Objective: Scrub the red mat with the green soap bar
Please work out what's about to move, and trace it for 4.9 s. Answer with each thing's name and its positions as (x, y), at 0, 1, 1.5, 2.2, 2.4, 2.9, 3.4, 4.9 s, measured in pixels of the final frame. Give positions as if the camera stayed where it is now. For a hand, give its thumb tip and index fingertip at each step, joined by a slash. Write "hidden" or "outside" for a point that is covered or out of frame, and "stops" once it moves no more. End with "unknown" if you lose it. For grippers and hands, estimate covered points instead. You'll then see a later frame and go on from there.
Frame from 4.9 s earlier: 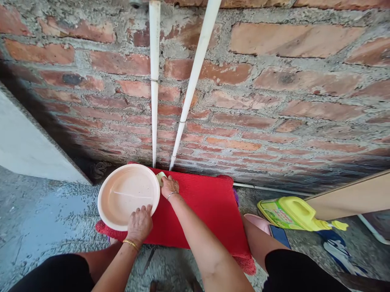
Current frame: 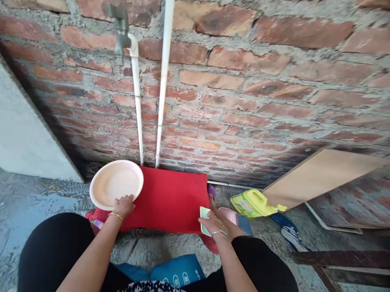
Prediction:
green soap bar: (205, 220) (172, 212) (188, 210) (214, 207) (209, 201) (166, 197) (161, 200) (190, 195)
right hand: (194, 217)/(199, 213) (166, 220)/(171, 213) (188, 220)/(189, 211) (209, 209)/(213, 207) (206, 204)/(210, 203) (164, 204)/(168, 199) (158, 207)/(160, 202) (179, 197)/(184, 194)

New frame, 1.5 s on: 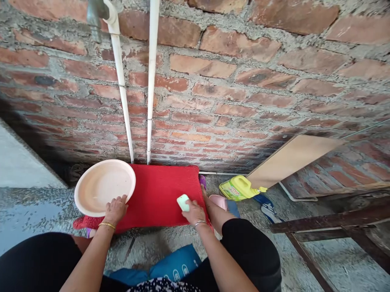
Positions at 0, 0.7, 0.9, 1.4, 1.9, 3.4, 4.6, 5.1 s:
green soap bar: (184, 204) (208, 197) (203, 192) (162, 194) (157, 197) (185, 189) (156, 180) (166, 178)
right hand: (185, 213)/(185, 204) (204, 200)/(207, 197) (200, 195)/(204, 193) (160, 201)/(163, 195) (154, 205)/(156, 199) (174, 191)/(179, 188) (155, 187)/(158, 181) (164, 185)/(166, 179)

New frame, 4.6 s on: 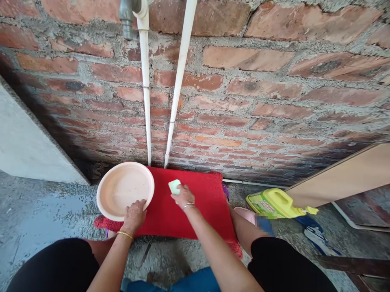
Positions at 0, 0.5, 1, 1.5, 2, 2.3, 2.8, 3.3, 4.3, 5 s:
green soap bar: (175, 187) (185, 185) (196, 184) (172, 178) (211, 184) (157, 174) (193, 172) (211, 190) (180, 243) (170, 215)
left hand: (144, 210)/(144, 203) (145, 209)/(145, 201) (145, 209)/(146, 202) (145, 208)/(146, 201) (145, 208)/(146, 202) (145, 208)/(146, 201) (145, 207)/(145, 201) (146, 209)/(145, 201) (176, 251)/(179, 220) (176, 223)/(163, 210)
right hand: (173, 195)/(176, 189) (183, 193)/(186, 187) (191, 189)/(195, 185) (170, 186)/(172, 180) (206, 186)/(211, 184) (157, 182)/(159, 175) (191, 179)/(194, 174) (205, 200)/(206, 194) (182, 248)/(173, 234) (202, 222)/(205, 210)

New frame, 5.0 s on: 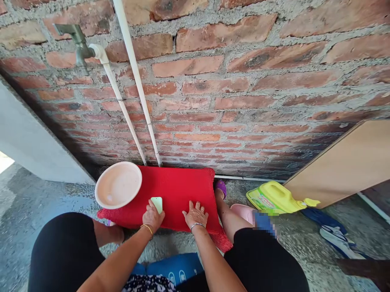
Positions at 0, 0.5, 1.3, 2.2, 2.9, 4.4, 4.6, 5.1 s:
green soap bar: (157, 205) (149, 195) (179, 199) (151, 205) (147, 193) (182, 193) (163, 181) (178, 186)
left hand: (162, 212)/(151, 201) (155, 198)/(146, 191) (180, 207)/(174, 194) (156, 212)/(149, 201) (153, 198)/(145, 190) (183, 199)/(177, 188) (168, 186)/(161, 179) (180, 191)/(174, 182)
right hand: (185, 212)/(190, 202) (192, 204)/(194, 206) stops

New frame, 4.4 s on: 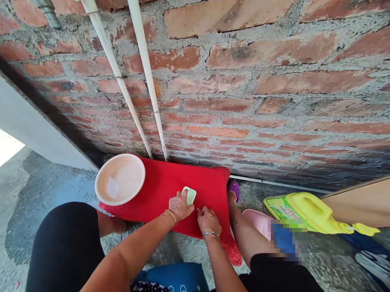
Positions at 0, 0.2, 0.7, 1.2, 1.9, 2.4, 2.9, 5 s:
green soap bar: (189, 195) (168, 180) (186, 188) (183, 184) (192, 188) (165, 198) (142, 202) (174, 212)
left hand: (190, 203)/(183, 189) (173, 187)/(166, 177) (187, 194)/(180, 182) (185, 192)/(179, 180) (193, 196)/(187, 181) (169, 207)/(163, 195) (150, 209)/(142, 200) (134, 217)/(131, 207)
right hand: (199, 208)/(200, 213) (199, 208)/(200, 213) (199, 208)/(200, 213) (199, 209)/(200, 213) (199, 209)/(200, 213) (199, 209)/(200, 212) (199, 208)/(200, 211) (185, 216)/(190, 215)

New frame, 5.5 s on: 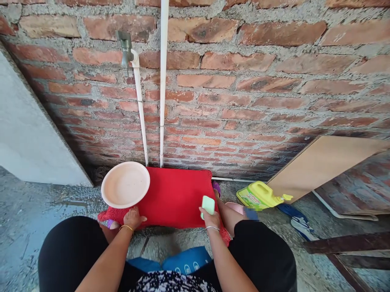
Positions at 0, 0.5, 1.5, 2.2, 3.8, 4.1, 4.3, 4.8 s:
green soap bar: (208, 207) (196, 206) (186, 205) (175, 202) (166, 200) (179, 194) (155, 212) (181, 197)
right hand: (198, 207)/(203, 208) (192, 212)/(198, 210) (178, 215)/(181, 203) (175, 211)/(179, 198) (171, 202)/(174, 194) (176, 203)/(181, 194) (159, 221)/(158, 202) (178, 203)/(184, 197)

